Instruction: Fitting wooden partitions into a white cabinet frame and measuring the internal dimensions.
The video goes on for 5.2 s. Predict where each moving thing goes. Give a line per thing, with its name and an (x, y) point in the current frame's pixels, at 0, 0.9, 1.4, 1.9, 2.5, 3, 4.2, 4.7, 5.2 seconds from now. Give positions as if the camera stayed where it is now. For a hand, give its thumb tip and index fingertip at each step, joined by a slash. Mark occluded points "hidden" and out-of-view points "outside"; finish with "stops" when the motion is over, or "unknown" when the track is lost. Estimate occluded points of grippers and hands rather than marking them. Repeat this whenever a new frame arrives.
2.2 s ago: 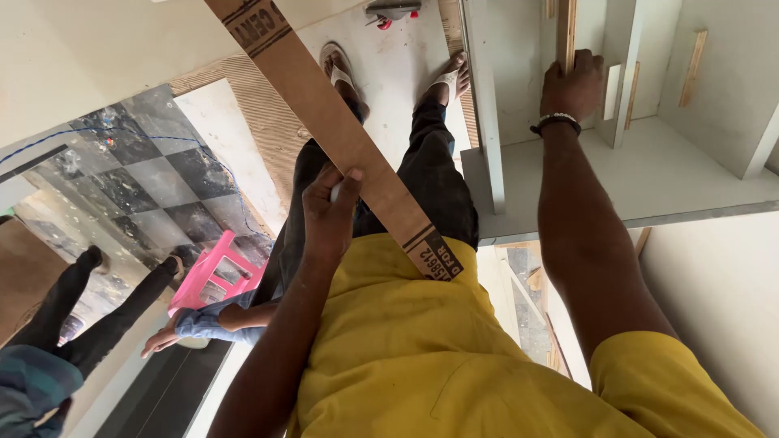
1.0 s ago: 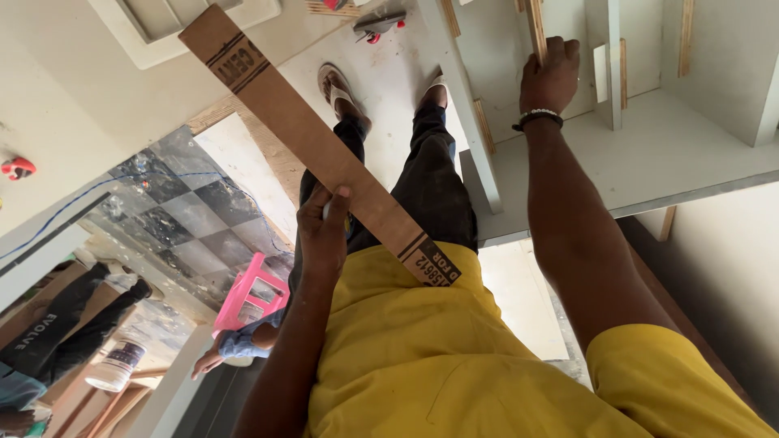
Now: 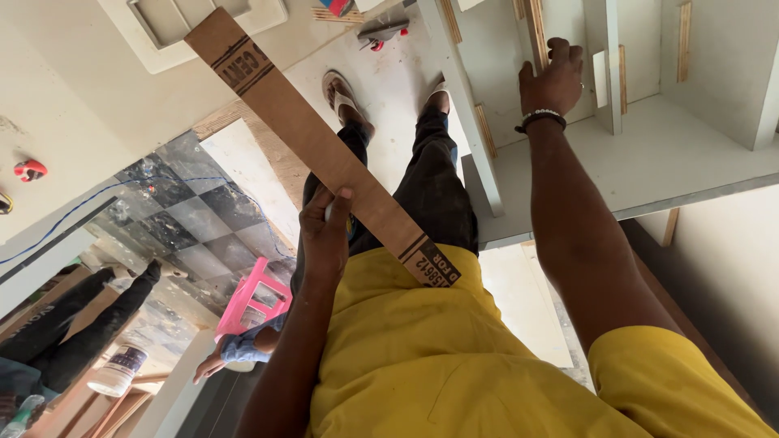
plywood strip with black print: (324, 148) (367, 122) (585, 288) (686, 77) (695, 9) outside (666, 4) (663, 2) outside
white and blue tape measure: (329, 212) (348, 192) (410, 245) (468, 212) (558, 258) (586, 282) (584, 180) hidden hidden
left hand: (347, 192)/(357, 192) (374, 190)/(383, 179) (430, 266)/(448, 249) (492, 222)/(495, 207) (587, 257)/(572, 237) (620, 279)/(599, 260) (631, 160)/(598, 133) (684, 8)/outside (728, 120)/(719, 106)
right hand: (528, 68)/(551, 45) (512, 190)/(504, 165) (557, 303)/(573, 284) (679, 105)/(694, 97) (685, 56)/(703, 18) (688, 39)/outside (656, 57)/(671, 39) (657, 56)/(678, 32) (664, 57)/(661, 61)

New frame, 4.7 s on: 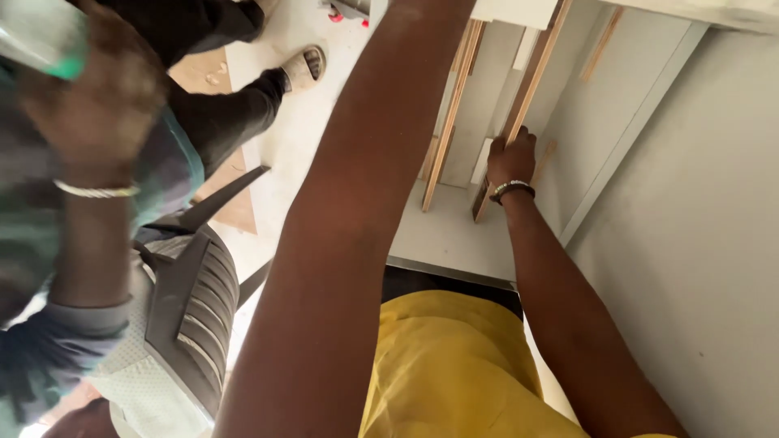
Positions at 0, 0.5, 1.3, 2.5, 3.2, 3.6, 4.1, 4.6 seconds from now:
plywood strip with black print: (521, 107) (533, 99) (511, 131) (496, 136) (493, 152) stops
left hand: (505, 4)/outside (503, 170)/(504, 160) (504, 173)/(497, 154) (487, 183)/(483, 161) (478, 210)/(474, 185) stops
right hand: (501, 139)/(518, 134) (503, 138)/(501, 143) (500, 144)/(507, 144) (490, 154)/(498, 147) (485, 153)/(495, 151) (488, 156)/(495, 151) (488, 157)/(494, 152) (488, 154)/(499, 156)

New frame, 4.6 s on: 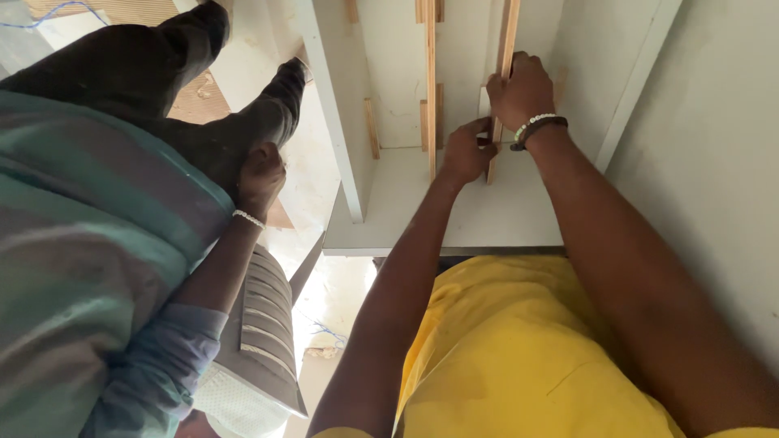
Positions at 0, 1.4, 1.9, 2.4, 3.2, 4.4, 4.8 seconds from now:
plywood strip with black print: (503, 73) (504, 69) (506, 69) outside stops
plain plywood strip: (431, 83) (429, 68) (435, 64) stops
white laminated panel: outside outside outside outside outside (549, 189) (558, 144)
left hand: (498, 146)/(492, 119) (438, 87)/(421, 74) (460, 89)/(412, 72) (360, 5)/outside outside (548, 82)/(518, 78) (540, 93)/(534, 89)
right hand: (492, 77)/(508, 75) (494, 72)/(512, 76) (495, 71)/(515, 74) (518, 45)/(535, 26) outside (555, 296)/(587, 247) (575, 220)/(574, 198)

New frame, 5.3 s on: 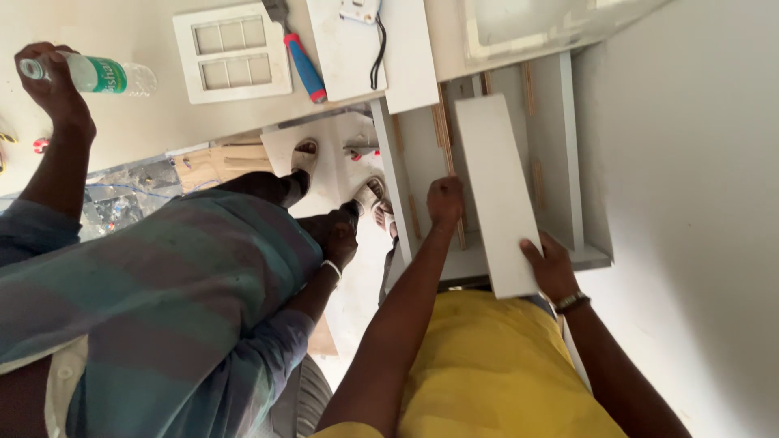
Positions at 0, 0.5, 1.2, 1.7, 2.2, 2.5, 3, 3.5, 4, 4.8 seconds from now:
plywood strip with black print: (487, 84) (487, 84) (487, 84) (487, 84) (487, 84) (513, 163) (527, 170) (520, 169) (534, 157) (521, 150)
plain plywood strip: (449, 156) (439, 172) (443, 196) (448, 203) (445, 211) (438, 214) (460, 216) (452, 212) (442, 203) (448, 201)
white laminated panel: (499, 197) (504, 186) (488, 160) stops
left hand: (458, 175)/(463, 193) (448, 184)/(440, 191) (468, 208)/(461, 206) (475, 221)/(466, 218) (465, 220)/(454, 217) (455, 227)/(446, 221) (475, 234)/(467, 230) (463, 235)/(448, 214) (469, 217)/(462, 215) (475, 207)/(469, 206)
right hand: (522, 241)/(523, 237) (528, 229)/(529, 225) (503, 201)/(504, 197) (499, 217)/(509, 204) (502, 217)/(527, 203) (500, 200)/(527, 190) (517, 205)/(523, 211) (517, 204)/(523, 210) (546, 197)/(549, 190) (503, 230)/(494, 239)

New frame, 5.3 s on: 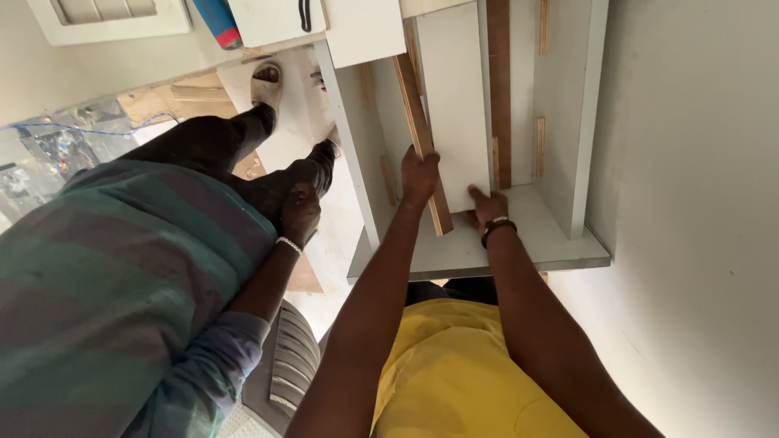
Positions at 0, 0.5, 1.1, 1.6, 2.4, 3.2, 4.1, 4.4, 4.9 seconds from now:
plain plywood strip: (422, 141) (426, 142) (417, 144) (412, 150) (443, 141) (436, 144) (403, 180) (405, 176) (434, 174)
white laminated panel: (455, 107) (457, 110) (454, 108) (453, 113) (500, 113) (489, 123) (506, 115) (508, 117) (514, 148)
left hand: (434, 154)/(432, 151) (438, 156)/(438, 155) (441, 156)/(433, 154) (443, 170)/(435, 170) (480, 166)/(476, 161) (471, 163)/(461, 168) (420, 195)/(419, 189) (422, 190)/(421, 186) (454, 188)/(453, 191)
right hand: (473, 185)/(472, 193) (480, 180)/(488, 215) (479, 181)/(490, 202) (485, 179)/(487, 194) (503, 204)/(541, 182) (511, 203)/(500, 206) (524, 180)/(520, 194) (525, 185)/(518, 193) (523, 231)/(541, 227)

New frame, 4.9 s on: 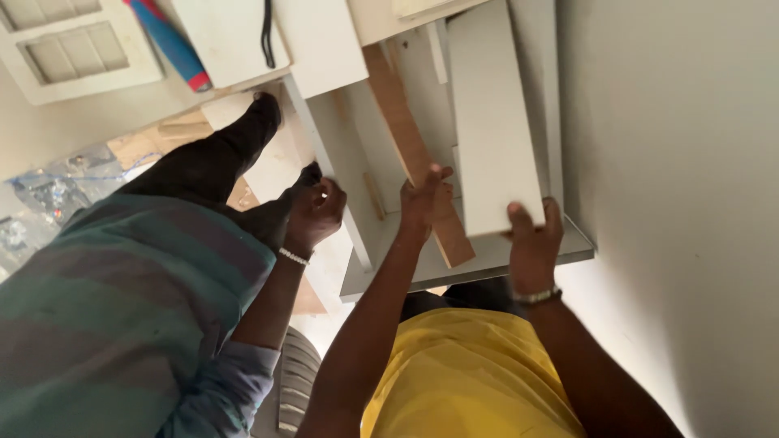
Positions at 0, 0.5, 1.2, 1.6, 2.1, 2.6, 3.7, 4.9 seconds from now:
plywood strip with black print: (474, 53) (474, 53) (470, 86) (478, 102) (552, 177) (552, 193) (534, 170) (436, 188)
plain plywood strip: (417, 156) (370, 191) (369, 178) (381, 174) (407, 128) (418, 132) (410, 136) (398, 158)
white laminated panel: (494, 119) (433, 179) (426, 138) (418, 138) (440, 115) (457, 107) (454, 78) (454, 78)
left hand: (439, 168)/(439, 171) (404, 207)/(393, 200) (405, 200)/(397, 191) (415, 185)/(403, 178) (448, 148)/(434, 141) (459, 144)/(445, 144) (450, 142)/(426, 158) (426, 177)/(426, 173)
right hand: (512, 205)/(532, 200) (494, 214)/(487, 208) (475, 129)/(483, 127) (493, 114)/(498, 121) (574, 193)/(574, 205) (577, 221)/(563, 220) (558, 207)/(549, 211) (450, 192)/(459, 208)

